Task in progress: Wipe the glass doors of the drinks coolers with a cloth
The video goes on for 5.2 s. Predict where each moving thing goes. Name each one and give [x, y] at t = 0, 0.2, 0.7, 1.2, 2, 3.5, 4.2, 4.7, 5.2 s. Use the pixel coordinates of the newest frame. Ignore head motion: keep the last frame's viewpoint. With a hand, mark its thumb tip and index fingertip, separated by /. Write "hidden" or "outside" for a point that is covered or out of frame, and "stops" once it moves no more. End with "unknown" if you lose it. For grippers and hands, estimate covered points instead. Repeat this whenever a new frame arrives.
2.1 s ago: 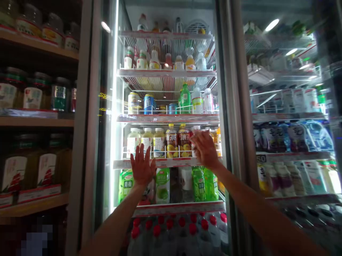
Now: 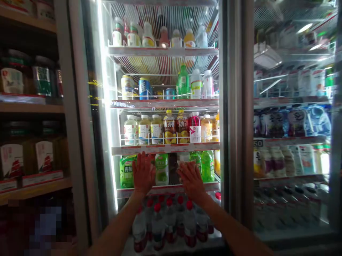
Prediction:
small beige cloth: [184, 171] [219, 162] [211, 172] [211, 170] [185, 161] [210, 143] [174, 154] [185, 142] [204, 126]
right hand: [186, 178]/[178, 169] [210, 168]/[209, 157] [204, 180]/[200, 170] [205, 176]/[203, 164] [182, 168]/[179, 157] [203, 148]/[202, 137] [172, 162]/[165, 153] [181, 150]/[177, 139] [196, 132]/[195, 121]

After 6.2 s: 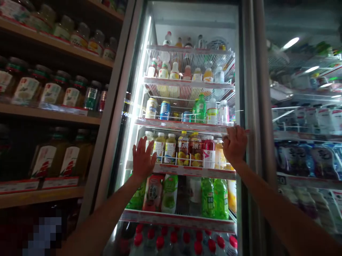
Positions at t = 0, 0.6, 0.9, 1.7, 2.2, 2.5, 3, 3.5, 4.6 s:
small beige cloth: [233, 135] [227, 121] [189, 138] [223, 127] [201, 141] [197, 147] [156, 142] [169, 145] [146, 157]
left hand: [155, 153]/[154, 142] [165, 145]/[163, 133] [165, 145]/[162, 134] [165, 145]/[162, 133] [170, 145]/[168, 135] [200, 149]/[199, 139] [164, 142]/[161, 133] [174, 149]/[173, 138] [151, 162]/[148, 149]
right hand: [225, 138]/[225, 127] [221, 123]/[220, 114] [189, 145]/[182, 137] [216, 131]/[213, 121] [200, 147]/[200, 130] [197, 161]/[202, 141] [224, 147]/[228, 134] stops

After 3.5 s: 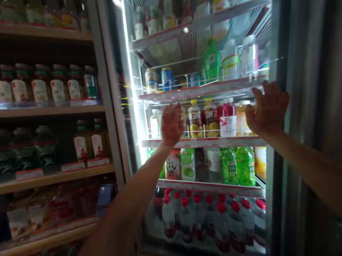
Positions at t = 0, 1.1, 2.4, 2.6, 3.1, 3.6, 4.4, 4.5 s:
small beige cloth: [174, 117] [153, 134] [161, 138] [176, 135] [207, 129] [196, 144] [152, 151] [171, 158]
left hand: [180, 121]/[178, 108] [159, 138]/[153, 126] [168, 141]/[162, 130] [180, 141]/[182, 129] [209, 139]/[216, 126] [202, 150]/[208, 139] [157, 153]/[151, 142] [177, 161]/[178, 149]
right hand: [245, 106]/[253, 89] [247, 107]/[251, 89] [247, 112]/[251, 95] [247, 114]/[251, 96] [246, 113]/[250, 96] [246, 117]/[250, 100] [246, 120]/[250, 104] [244, 123]/[250, 106]

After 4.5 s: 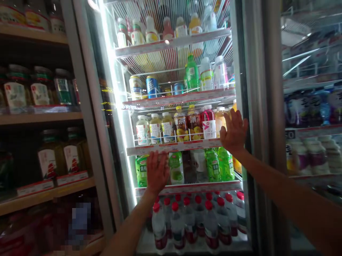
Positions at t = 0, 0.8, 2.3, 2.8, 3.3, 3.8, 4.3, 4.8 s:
small beige cloth: [160, 164] [135, 163] [145, 118] [158, 114] [160, 110] [183, 114] [190, 120] [187, 130]
left hand: [166, 166]/[166, 154] [144, 166]/[136, 155] [154, 119]/[145, 109] [163, 115]/[158, 102] [168, 113]/[164, 99] [188, 120]/[191, 106] [199, 127]/[203, 113] [192, 137]/[196, 124]
right hand: [221, 126]/[224, 112] [222, 129]/[224, 116] [221, 137]/[223, 122] [220, 130]/[219, 116] [218, 121]/[219, 107] stops

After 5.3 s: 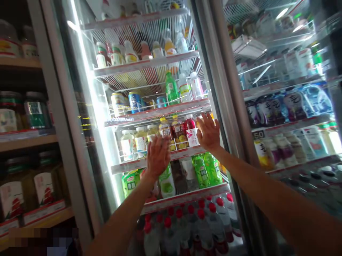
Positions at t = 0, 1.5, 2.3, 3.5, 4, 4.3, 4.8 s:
small beige cloth: [160, 147] [117, 156] [160, 178] [149, 196] [127, 195] [158, 184] [174, 162]
left hand: [166, 151]/[166, 138] [124, 155]/[113, 145] [166, 183]/[167, 172] [156, 199]/[154, 188] [134, 195]/[125, 186] [162, 186]/[160, 174] [184, 170]/[180, 155]
right hand: [198, 130]/[196, 118] [198, 131]/[196, 118] [199, 135]/[198, 122] [200, 140]/[198, 128] [200, 140]/[198, 128] [200, 140]/[198, 128] [199, 151]/[195, 138]

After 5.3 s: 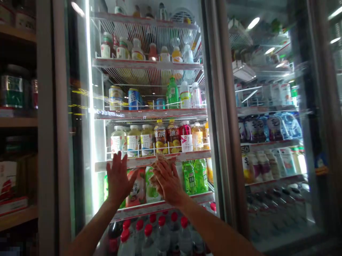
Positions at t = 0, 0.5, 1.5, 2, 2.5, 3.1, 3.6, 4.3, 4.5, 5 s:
small beige cloth: [159, 174] [187, 154] [205, 165] [203, 140] [205, 130] [197, 118] [204, 112] [181, 118] [159, 139] [169, 142]
left hand: [139, 170]/[129, 155] [133, 163]/[122, 151] [134, 164]/[123, 151] [133, 164]/[121, 151] [132, 164]/[120, 151] [131, 164]/[119, 152] [131, 136]/[120, 124] [131, 138]/[121, 126] stops
right hand: [156, 183]/[150, 171] [183, 164]/[181, 151] [199, 169]/[202, 157] [200, 144]/[202, 131] [202, 132]/[204, 120] [194, 124]/[197, 109] [201, 115]/[203, 101] [177, 125]/[173, 111] [164, 147]/[153, 139] [173, 153]/[161, 145]

